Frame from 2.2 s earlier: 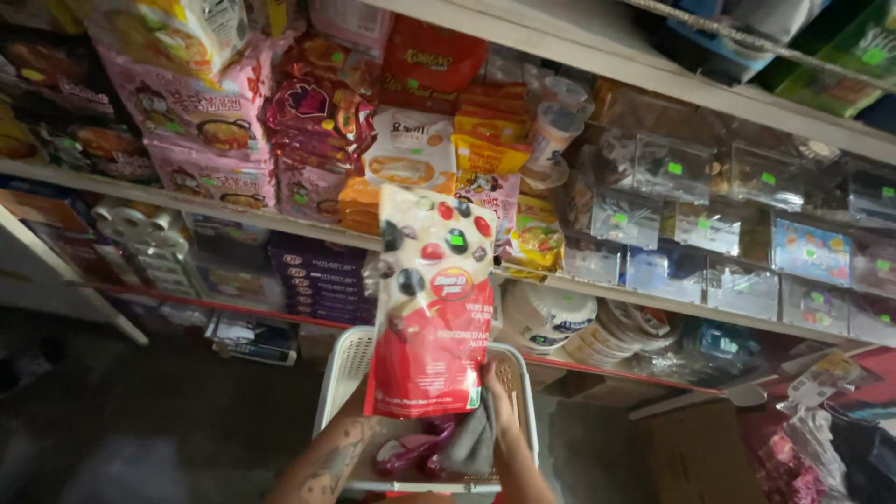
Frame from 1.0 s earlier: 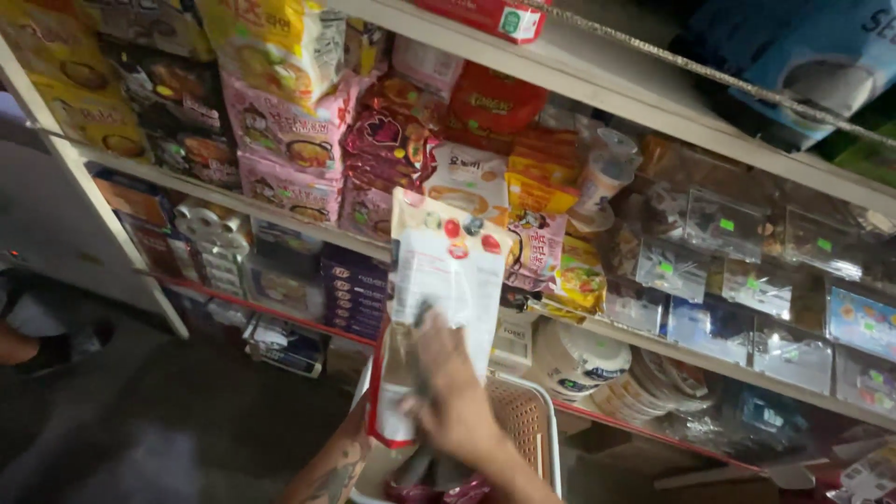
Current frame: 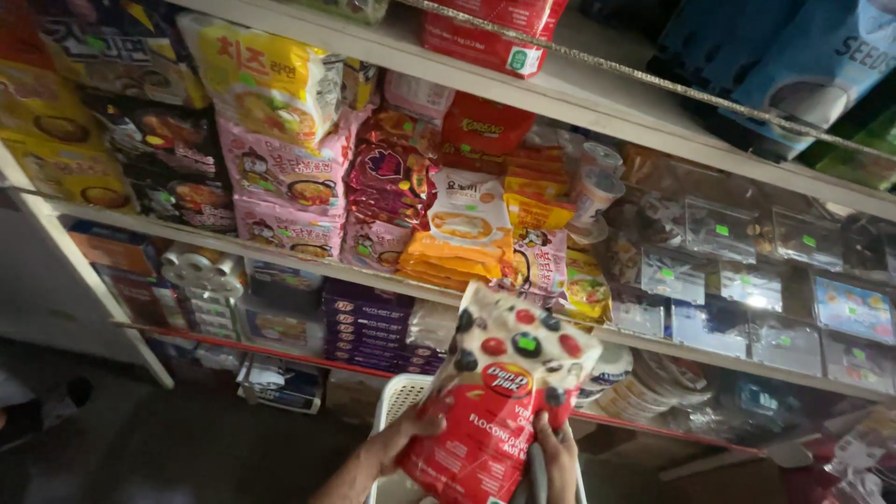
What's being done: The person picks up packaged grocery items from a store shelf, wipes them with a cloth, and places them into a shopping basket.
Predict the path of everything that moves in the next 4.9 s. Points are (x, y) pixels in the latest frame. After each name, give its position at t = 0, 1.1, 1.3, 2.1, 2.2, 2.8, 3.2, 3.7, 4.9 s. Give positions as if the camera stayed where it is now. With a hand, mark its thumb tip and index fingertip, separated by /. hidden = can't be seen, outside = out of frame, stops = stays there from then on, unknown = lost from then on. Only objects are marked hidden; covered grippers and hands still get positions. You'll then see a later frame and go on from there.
red and cream berry oatmeal bag: (501, 392) (509, 420) (506, 418) (461, 363) (457, 366) (443, 380) (413, 351) (488, 360) (541, 362)
gray cloth: (533, 477) (490, 438) (560, 431) (476, 415) (452, 403) (459, 344) (436, 396) (514, 388) (543, 330)
left hand: (440, 421)/(460, 395) (489, 471)/(484, 431) (486, 471)/(476, 431) (482, 403)/(466, 339) (478, 395)/(464, 334) (368, 427)/(372, 379) (390, 388)/(388, 343) (476, 345)/(459, 308) (509, 422)/(510, 382)
right hand: (547, 415)/(542, 404) (497, 473)/(488, 421) (543, 433)/(541, 396) (465, 450)/(467, 385) (435, 431)/(440, 372) (401, 373)/(384, 333) (415, 430)/(427, 370) (510, 413)/(509, 373) (505, 356)/(497, 317)

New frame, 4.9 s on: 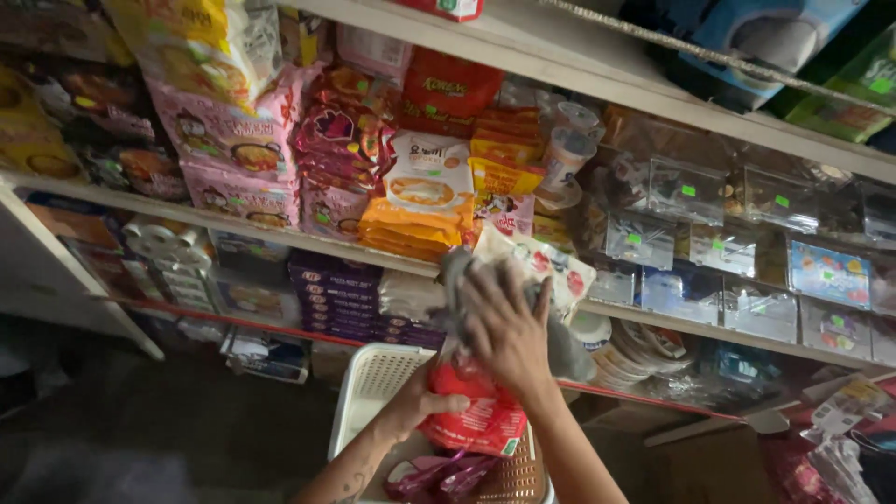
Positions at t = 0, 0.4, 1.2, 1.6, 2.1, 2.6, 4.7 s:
red and cream berry oatmeal bag: (501, 343) (478, 320) (464, 309) (472, 320) (443, 320) (420, 311) (751, 222)
gray cloth: (497, 311) (454, 320) (442, 341) (432, 462) (443, 366) (427, 370) hidden
left hand: (463, 403)/(471, 362) (439, 393)/(448, 360) (429, 368)/(432, 334) (416, 376)/(422, 336) (392, 334)/(415, 338) (372, 412)/(389, 365) (601, 308)/(553, 141)
right hand: (458, 337)/(449, 296) (437, 351)/(430, 309) (424, 367)/(435, 317) (524, 361)/(492, 342) (427, 404)/(458, 341) (426, 409)/(427, 370) unknown

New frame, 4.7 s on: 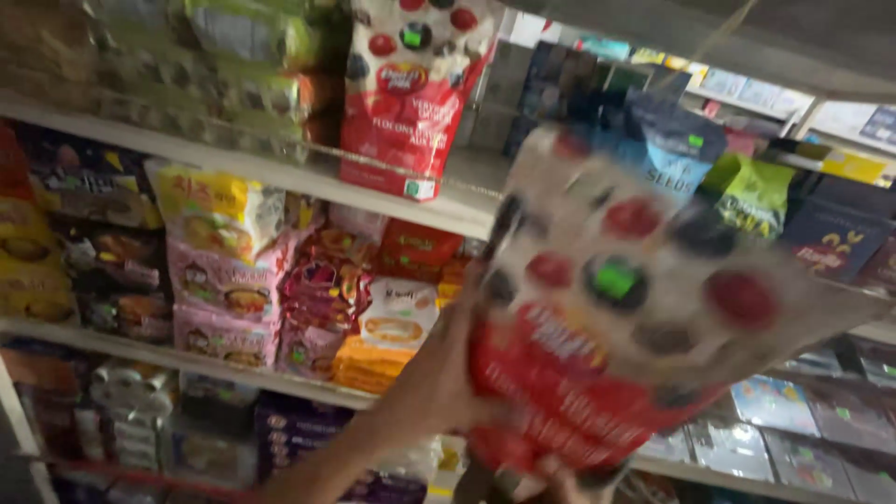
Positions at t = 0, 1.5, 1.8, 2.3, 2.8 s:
red and cream berry oatmeal bag: (616, 319) (514, 134) (515, 138) (518, 138) (527, 136)
left hand: (523, 403)/(471, 273) (509, 189)/(457, 130) (492, 196)/(462, 140) (496, 189)/(469, 137) (494, 196)/(474, 135)

